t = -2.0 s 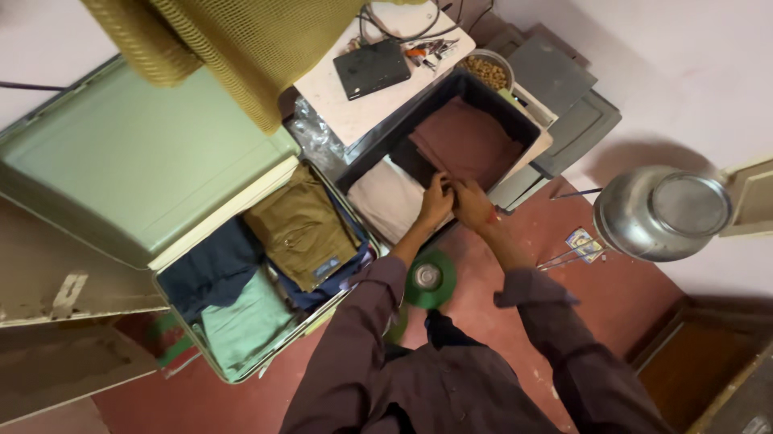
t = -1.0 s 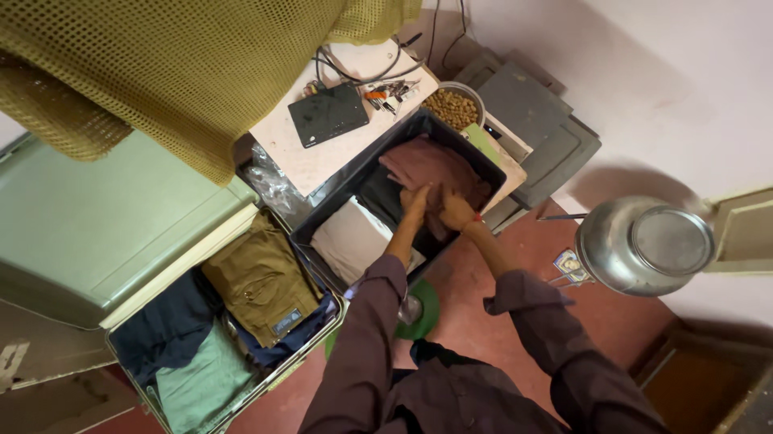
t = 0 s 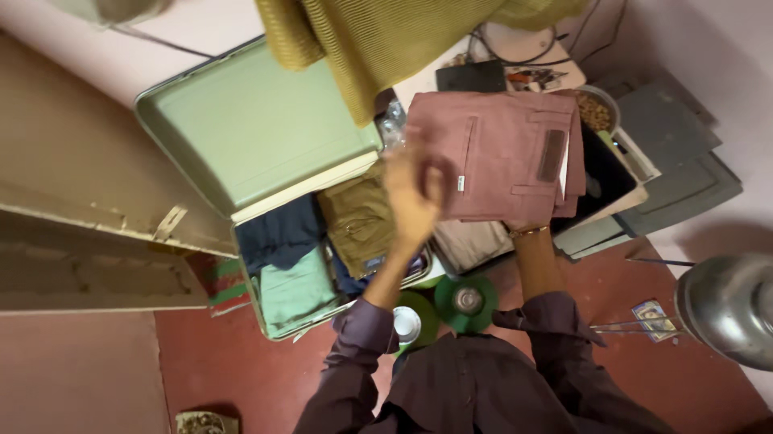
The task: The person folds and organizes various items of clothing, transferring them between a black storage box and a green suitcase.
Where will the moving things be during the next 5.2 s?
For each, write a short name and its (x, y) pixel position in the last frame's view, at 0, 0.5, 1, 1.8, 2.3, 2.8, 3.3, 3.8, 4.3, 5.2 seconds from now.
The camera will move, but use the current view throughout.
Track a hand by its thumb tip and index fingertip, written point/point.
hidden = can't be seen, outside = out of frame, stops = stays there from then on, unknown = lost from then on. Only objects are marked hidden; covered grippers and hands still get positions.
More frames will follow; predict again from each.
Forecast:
dusty pink folded trousers: (493, 157) (401, 200) (350, 221) (322, 244) (334, 210) (383, 249) (395, 250) (390, 253) (376, 252) (376, 252)
left hand: (433, 176)/(430, 159) (360, 221)/(347, 191) (347, 237)/(325, 203) (341, 253)/(327, 204) (329, 224)/(318, 190) (373, 254)/(366, 239) (383, 247)/(375, 239) (378, 247)/(371, 236) (378, 245)/(373, 227) (379, 241)/(372, 217)
right hand: (521, 156)/(516, 129) (423, 164)/(413, 139) (385, 178)/(380, 138) (344, 217)/(340, 187) (377, 165)/(375, 151) (400, 213)/(405, 206) (413, 224)/(423, 230) (416, 226)/(425, 224) (391, 235)/(383, 216) (380, 226)/(376, 201)

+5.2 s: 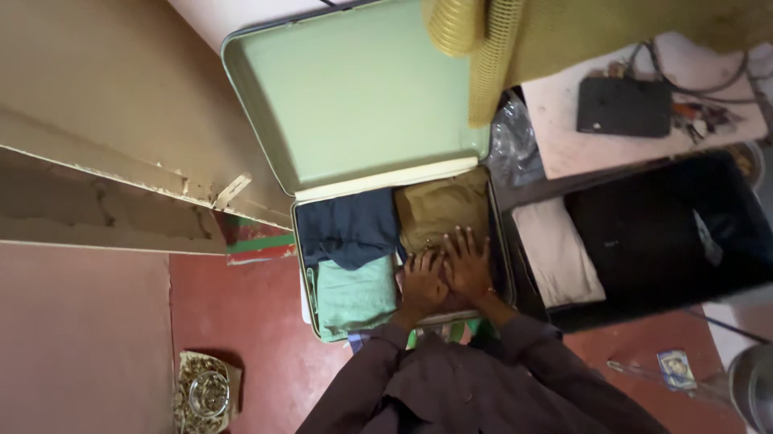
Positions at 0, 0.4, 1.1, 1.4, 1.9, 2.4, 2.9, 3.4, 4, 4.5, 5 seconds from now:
black folded trousers: (634, 236) (634, 236) (634, 236) (634, 236) (634, 236) (672, 248) (666, 239) (687, 223) (477, 274) (416, 238) (421, 240)
left hand: (443, 281)/(440, 252) (450, 285)/(443, 264) (576, 326)/(569, 316) (575, 308)/(572, 293) (560, 308)/(564, 293) (578, 283)/(573, 252) (681, 255)/(640, 236) (631, 234)/(624, 210) (375, 278)/(405, 259) (388, 269)/(371, 257) (397, 254)/(383, 253)
right hand: (446, 264)/(448, 235) (453, 280)/(459, 257) (591, 323)/(588, 312) (583, 276)/(607, 248) (587, 274)/(605, 244) (682, 269)/(686, 250) (677, 294)/(680, 264) (722, 319)/(667, 285) (531, 283)/(528, 246) (455, 243)/(471, 212) (464, 247)/(478, 212)

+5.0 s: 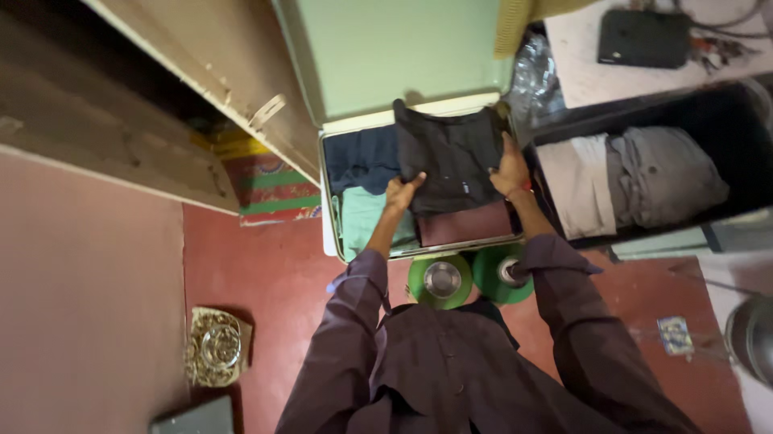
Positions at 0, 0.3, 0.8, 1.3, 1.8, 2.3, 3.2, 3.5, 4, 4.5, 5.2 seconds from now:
dusty pink folded trousers: (465, 225) (465, 225) (465, 225) (465, 225) (465, 225) (465, 225) (465, 225) (465, 225) (465, 225) (478, 213) (599, 128)
black folded trousers: (449, 157) (486, 155) (684, 145) (619, 177) (619, 171) (605, 187) stops
left hand: (424, 175)/(408, 178) (442, 166)/(438, 158) (593, 128)/(592, 108) (557, 146)/(557, 135) (548, 152)/(554, 132) (561, 198)/(556, 191) (466, 218)/(458, 184) (467, 212)/(458, 178) (473, 217)/(470, 176) (464, 219)/(461, 189) (590, 136)/(559, 106)
right hand: (489, 167)/(506, 130) (510, 182)/(538, 139) (636, 197)/(648, 195) (577, 203)/(589, 207) (564, 210)/(585, 214) (536, 234)/(541, 224) (538, 220)/(544, 213) (539, 214)/(547, 208) (540, 214)/(549, 209) (553, 208)/(549, 209) (600, 172)/(609, 136)

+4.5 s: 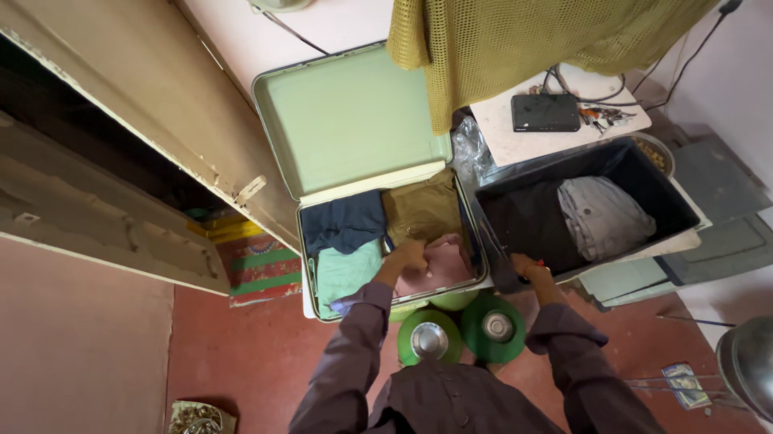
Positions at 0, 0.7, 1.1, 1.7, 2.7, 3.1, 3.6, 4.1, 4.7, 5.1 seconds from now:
dusty pink folded trousers: (435, 266) (487, 177) (606, 179) (604, 202) (623, 203) (614, 207) (602, 204) stops
left hand: (428, 275)/(424, 250) (490, 187)/(467, 169) (553, 185)/(531, 158) (547, 183)/(542, 180) (567, 223)/(564, 200) (560, 229)/(561, 196) (524, 266)/(515, 214) (522, 262)/(514, 217) (393, 239)/(384, 211) (368, 226)/(366, 209)
right hand: (503, 257)/(502, 259) (512, 216)/(516, 189) (628, 190)/(596, 155) (617, 243)/(641, 234) (581, 250)/(591, 226) (565, 260)/(574, 232) (570, 237)/(578, 203) (571, 231)/(574, 207) (545, 224)/(546, 214) (451, 250)/(447, 239)

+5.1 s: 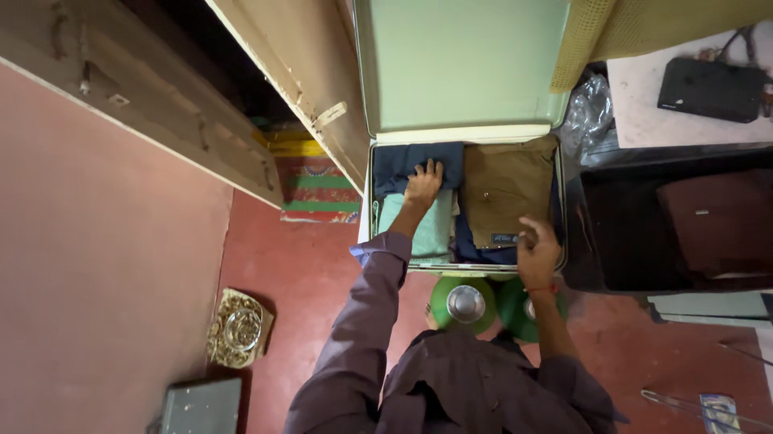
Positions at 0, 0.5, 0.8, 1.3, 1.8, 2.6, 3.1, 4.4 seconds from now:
navy blue trousers: (417, 166) (421, 159) (423, 167) (458, 160) (462, 154) (477, 136) (523, 104) (497, 179)
left hand: (434, 181)/(437, 162) (436, 135)/(432, 117) (440, 130)/(437, 109) (463, 130)/(474, 108) (489, 94)/(484, 95) (414, 33)/(425, 24) (522, 282)/(540, 281) (410, 162)/(419, 136)
right hand: (524, 234)/(524, 220) (489, 237)/(489, 224) (458, 213)/(489, 179) (501, 170)/(554, 135) (512, 156)/(523, 138) (523, 66)/(536, 54) outside/(541, 4) (569, 157)/(578, 136)

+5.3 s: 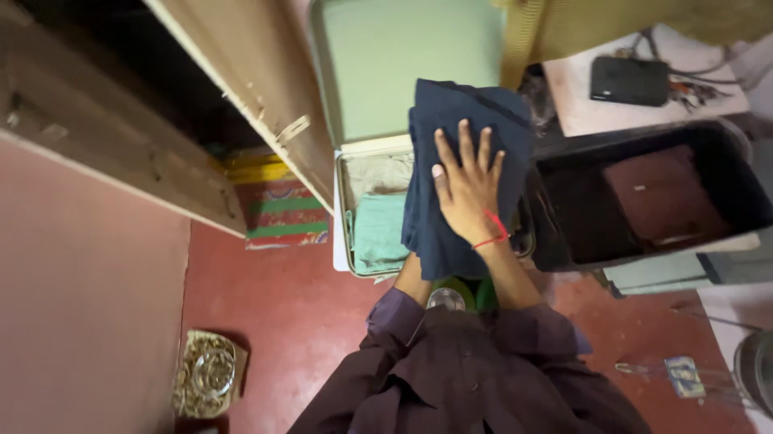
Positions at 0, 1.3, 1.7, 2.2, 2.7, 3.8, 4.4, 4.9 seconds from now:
navy blue trousers: (465, 175) (629, 191) (605, 209) (606, 217) (580, 208) stops
left hand: (442, 184)/(447, 161) (574, 217)/(560, 207) (580, 240)/(546, 210) (561, 251)/(541, 228) (563, 256)/(543, 229) (585, 257)/(565, 214) (536, 255)/(542, 226) (542, 230)/(548, 205)
right hand: (434, 170)/(437, 132) (663, 191)/(671, 167) (607, 201)/(627, 182) (611, 225)/(612, 206) (602, 224)/(604, 200) (567, 261)/(576, 207) (573, 267)/(583, 211) (550, 261)/(574, 222)

